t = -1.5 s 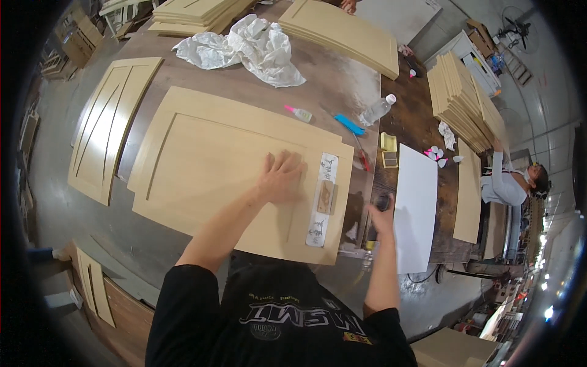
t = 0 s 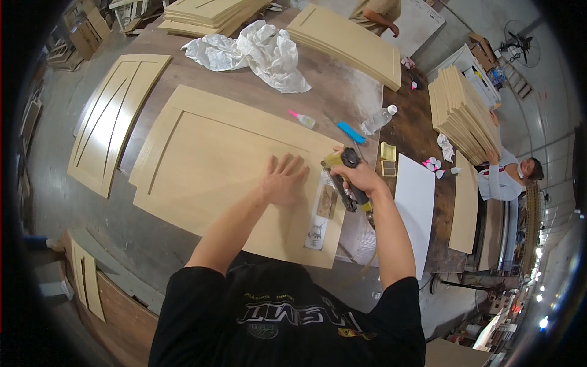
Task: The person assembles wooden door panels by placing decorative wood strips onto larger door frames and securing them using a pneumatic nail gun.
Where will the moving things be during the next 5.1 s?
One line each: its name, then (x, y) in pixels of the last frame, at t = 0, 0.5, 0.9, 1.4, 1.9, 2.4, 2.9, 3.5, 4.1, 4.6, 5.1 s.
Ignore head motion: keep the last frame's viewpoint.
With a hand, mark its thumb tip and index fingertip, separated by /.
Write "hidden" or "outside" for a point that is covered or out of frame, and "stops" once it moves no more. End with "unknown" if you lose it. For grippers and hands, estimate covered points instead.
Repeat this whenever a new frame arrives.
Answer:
yellow and black pneumatic nail gun: (346, 174) (332, 245) (325, 248) (326, 249) (371, 234) (357, 220) stops
white spacer template with wooden handle: (324, 204) (324, 204) (324, 204) (324, 204) (324, 204) (325, 203) (379, 213) (383, 208) stops
right hand: (333, 170)/(334, 158) (325, 252)/(327, 225) (312, 255)/(315, 230) (314, 257)/(315, 228) (359, 228)/(374, 211) (314, 198)/(329, 179) (372, 208)/(384, 196) (364, 218)/(377, 208) stops

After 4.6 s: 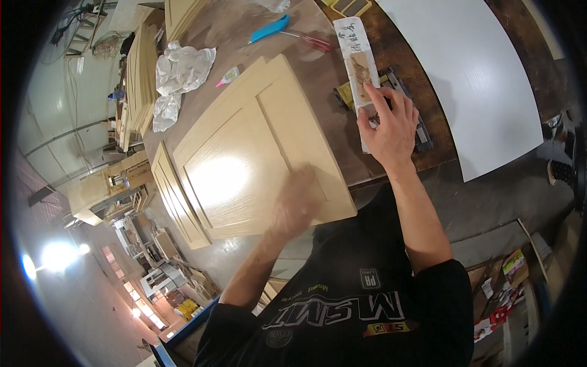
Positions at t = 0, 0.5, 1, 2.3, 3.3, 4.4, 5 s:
white spacer template with wooden handle: (362, 78) (361, 81) (337, 70) hidden hidden hidden hidden
beige wooden door panel: (260, 161) (260, 161) (260, 161) (219, 139) (268, 222) (411, 330) (418, 315)
left hand: (311, 196)/(317, 182) (287, 165)/(278, 145) (304, 178)/(289, 158) (247, 211)/(227, 202) (276, 303)/(281, 297) (435, 344)/(440, 336) (439, 314)/(450, 304)
right hand: (367, 110)/(368, 84) (367, 106)/(369, 83) (359, 80)/(363, 63) (266, 159)/(275, 133) (312, 214)/(314, 205) (381, 342)/(379, 337) (395, 312)/(386, 306)

